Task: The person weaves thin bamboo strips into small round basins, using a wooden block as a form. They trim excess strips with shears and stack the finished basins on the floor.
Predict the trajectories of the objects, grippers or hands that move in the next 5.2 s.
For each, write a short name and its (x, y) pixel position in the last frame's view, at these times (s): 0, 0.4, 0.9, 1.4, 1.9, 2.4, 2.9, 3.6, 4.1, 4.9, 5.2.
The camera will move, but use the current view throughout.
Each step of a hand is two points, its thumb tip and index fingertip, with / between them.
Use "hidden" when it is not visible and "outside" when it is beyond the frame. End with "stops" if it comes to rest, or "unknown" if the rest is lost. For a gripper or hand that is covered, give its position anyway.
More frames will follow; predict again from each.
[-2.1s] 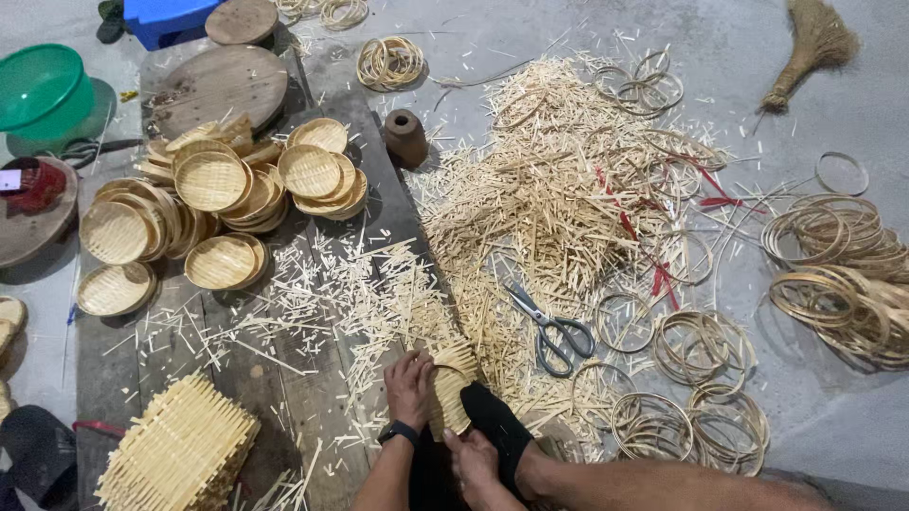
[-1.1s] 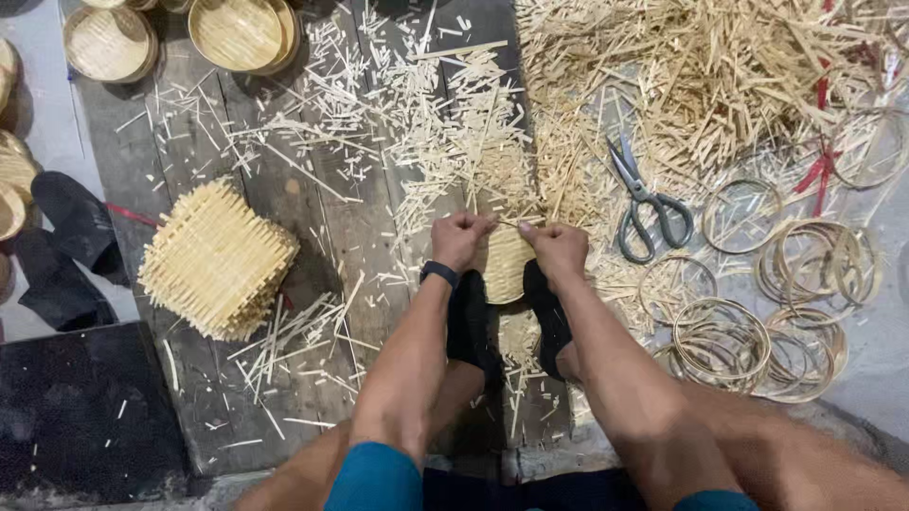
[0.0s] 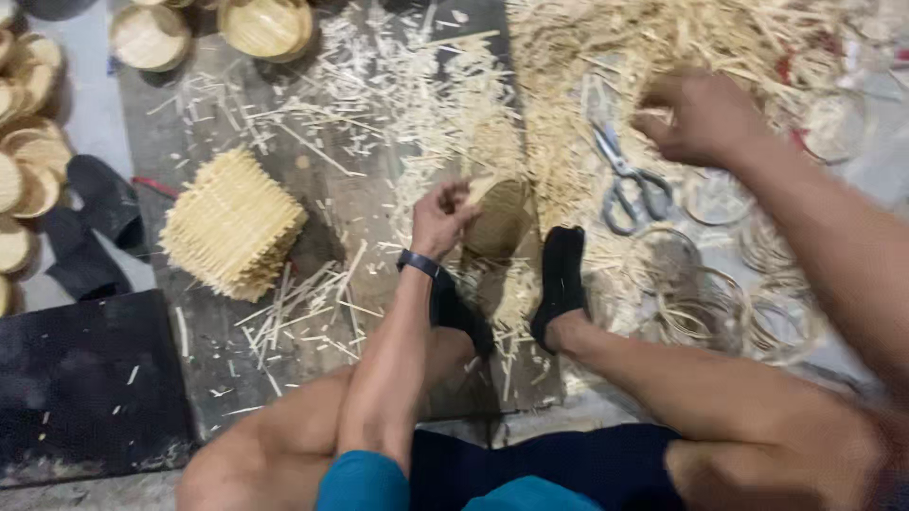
metal shears: (625, 176) (621, 176) (612, 198) (536, 226) (549, 222) (560, 218) (567, 210) (550, 213) (552, 212) (552, 214) (544, 207)
round wooden form block: (496, 227) (486, 204) (483, 198) (478, 203) (490, 216) (500, 214) (487, 214) (501, 221) (489, 218) (494, 225) (500, 225)
woven bamboo basin: (493, 194) (484, 181) (476, 178) (473, 182) (486, 193) (494, 192) (481, 190) (492, 204) (484, 197) (485, 203) (489, 204)
left hand: (476, 210)/(470, 192) (488, 244)/(495, 234) (490, 233)/(496, 190) (487, 228)/(476, 191) (478, 241)/(496, 212) (509, 242)/(496, 194) (496, 241)/(484, 199) (495, 242)/(497, 201) (507, 244)/(508, 211) (500, 249)/(490, 204) (508, 247)/(505, 207)
right hand: (643, 125)/(653, 112) (626, 218)/(644, 198) (595, 232)/(609, 231) (526, 244)/(535, 252) (540, 246)/(554, 259) (579, 232)/(593, 216) (578, 226)/(595, 212) (565, 233)/(581, 212) (570, 227)/(585, 213) (567, 226)/(585, 214) (554, 227)/(577, 209)

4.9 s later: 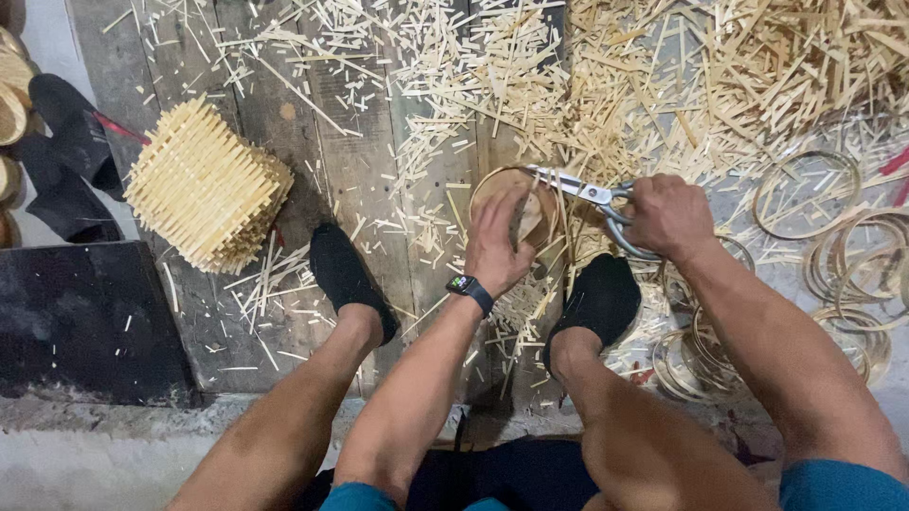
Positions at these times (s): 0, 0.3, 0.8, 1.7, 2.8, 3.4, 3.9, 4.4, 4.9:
metal shears: (599, 197) (590, 191) (595, 193) (708, 157) stops
round wooden form block: (520, 213) (528, 215) (526, 220) (537, 239) (528, 238) (548, 251) (523, 224) (503, 200) (503, 200)
woven bamboo basin: (513, 179) (518, 182) (518, 187) (540, 203) (524, 209) (462, 218) hidden hidden hidden
woven bamboo mat (basin blank): (205, 182) (205, 182) (205, 182) (205, 182) (205, 182) (205, 182) (205, 182) (205, 182) (163, 154)
left hand: (524, 240)/(519, 183) (534, 241)/(537, 192) (525, 247)/(548, 210) (524, 201)/(519, 193) (509, 210)/(509, 206) (450, 154)/(453, 167) (489, 184)/(496, 193) (209, 176)/(156, 170) (134, 190)/(129, 196)
right hand: (616, 210)/(644, 193) (598, 211)/(634, 190) (613, 211)/(643, 194) (566, 217)/(569, 218) (525, 251)/(547, 235) (564, 255)/(558, 242) (560, 226)/(531, 218) (555, 221)/(549, 225) (574, 230)/(565, 232)

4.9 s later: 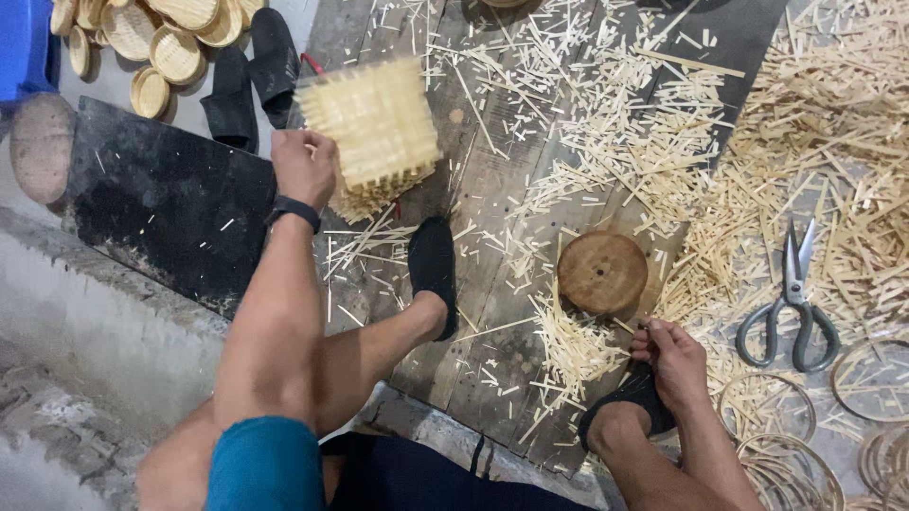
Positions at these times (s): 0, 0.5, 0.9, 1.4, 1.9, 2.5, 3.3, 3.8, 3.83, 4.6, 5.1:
woven bamboo mat (basin blank): (366, 124) (624, 273) (626, 271) (642, 293) stops
thin bamboo ring: (875, 382) (875, 382) (875, 382) (875, 382) outside (734, 399) (703, 324) (647, 336) (646, 337) (620, 272) (618, 264)
left hand: (325, 140)/(319, 143) (565, 265)/(558, 249) (558, 265)/(549, 247) (549, 247)/(528, 222) (665, 302)/(668, 284) (720, 344)/(719, 351) (629, 255)/(666, 290) (644, 268)/(613, 282) (644, 265)/(607, 281) (583, 257)/(581, 240) (579, 250)/(573, 237)
right hand: (655, 325)/(644, 324) (656, 296)/(661, 295) (642, 299)/(656, 291) (898, 421)/outside (873, 406)/(878, 403) (793, 413)/(819, 388) (765, 328)/(738, 306) (741, 303)/(726, 352) (734, 302)/(726, 353) (671, 284)/(680, 278) (668, 280)/(678, 277)

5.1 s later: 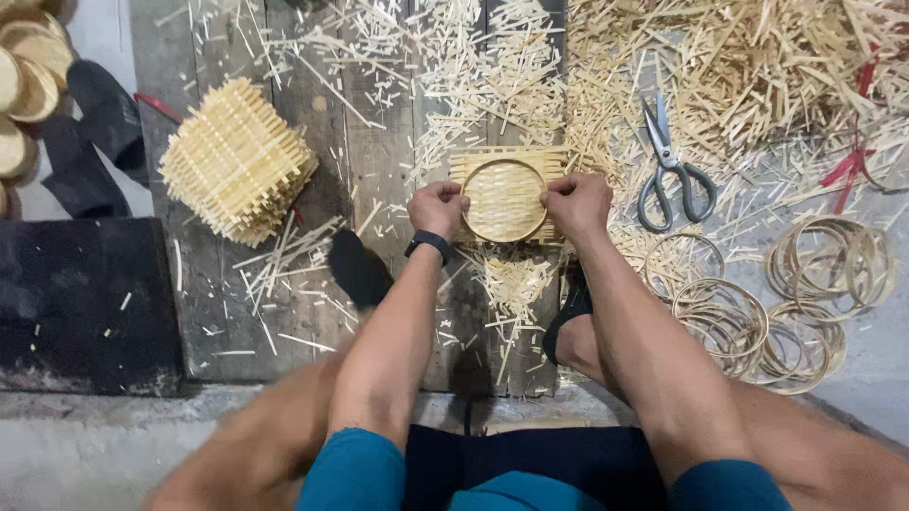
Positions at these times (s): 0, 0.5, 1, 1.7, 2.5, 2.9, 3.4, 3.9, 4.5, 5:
metal shears: (669, 166) (669, 166) (669, 166) (669, 166) (669, 166) (669, 166) (669, 166) (669, 166) (666, 182) (659, 222)
woven bamboo mat (basin blank): (507, 196) (507, 196) (507, 196) (539, 207) (524, 209) (523, 202) (501, 214) (511, 209) (526, 176) (537, 152)
thin bamboo ring: (504, 200) (512, 206) (510, 214) (525, 212) (521, 216) (519, 212) (499, 219) hidden hidden hidden
left hand: (466, 199)/(457, 189) (471, 203)/(463, 198) (472, 203)/(464, 205) (522, 174)/(521, 170) (517, 173)/(505, 174) (512, 166)/(505, 166) (468, 194)/(463, 197) (504, 196)/(495, 159) (509, 239)/(505, 212) (541, 218)/(540, 197)
right hand: (546, 195)/(553, 189) (551, 198)/(557, 193) (549, 207)/(554, 202) (518, 245)/(516, 264) (551, 195)/(561, 199) (551, 170)/(555, 183) (468, 174)/(488, 174) (673, 136)/(675, 139) (669, 229)/(686, 216) (638, 250)/(657, 233)

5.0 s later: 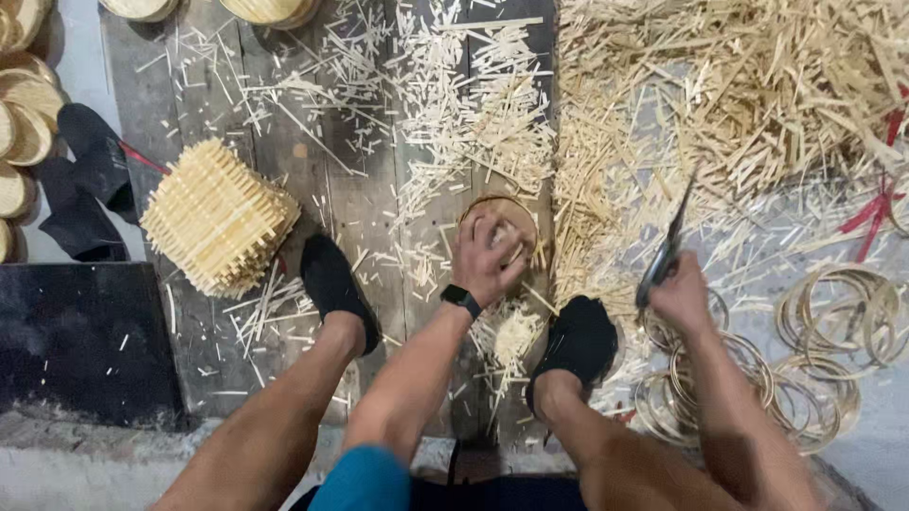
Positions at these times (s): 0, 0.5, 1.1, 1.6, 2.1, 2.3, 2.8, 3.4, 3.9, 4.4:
metal shears: (668, 253) (582, 243) (599, 244) (592, 243) (577, 244) (579, 246) (579, 242) (588, 244) (598, 234) (647, 208)
round wooden form block: (501, 231) (517, 245) (513, 247) (518, 256) (518, 258) (514, 260) (513, 259) (505, 259) (512, 258) (516, 287)
woven bamboo mat (basin blank): (500, 204) (515, 211) (510, 216) (515, 226) (515, 229) (510, 231) (509, 229) (503, 228) (508, 229) (522, 249)
left hand: (522, 258)/(520, 237) (529, 273)/(503, 217) (523, 268)/(500, 223) (509, 273)/(523, 233) (537, 278)/(522, 233) (529, 281)/(525, 238) (526, 286)/(517, 238) (523, 288)/(507, 237) (511, 287)/(514, 242) (507, 242)/(504, 232)
right hand: (640, 284)/(664, 265) (598, 267)/(624, 254) (614, 265)/(639, 249) (604, 262)/(637, 246) (599, 264)/(627, 250) (609, 258)/(625, 246) (608, 255)/(624, 243) (605, 259)/(626, 244) (616, 255)/(639, 248) (557, 271)/(559, 264)

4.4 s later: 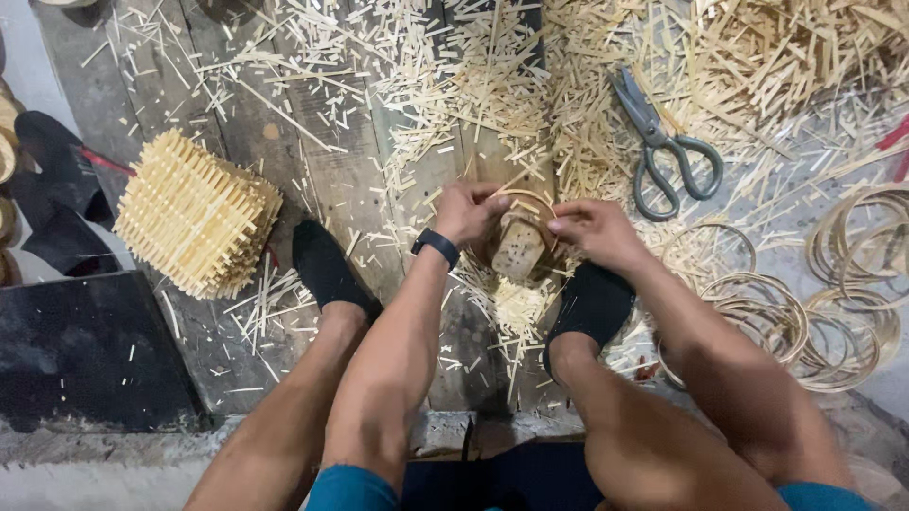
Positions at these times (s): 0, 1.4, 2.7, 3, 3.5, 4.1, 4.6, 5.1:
round wooden form block: (518, 246) (515, 222) (538, 262) (536, 266) (532, 267) (540, 245) (507, 211) (503, 184)
woven bamboo mat (basin blank): (523, 204) (496, 188) (434, 198) (436, 224) (462, 210) hidden hidden hidden
left hand: (504, 198)/(501, 187) (477, 242)/(474, 227) (378, 166)/(420, 161) (406, 175)/(442, 173) (425, 172)/(436, 174) (460, 159)/(454, 161) (403, 207)/(369, 180) (195, 220)/(197, 212)
right hand: (562, 225)/(563, 216) (555, 227)/(553, 228) (556, 273)/(550, 267) (539, 278)/(538, 261) (544, 282)/(542, 261) (557, 263)/(546, 239) (544, 224)/(543, 215) (579, 221)/(572, 223)

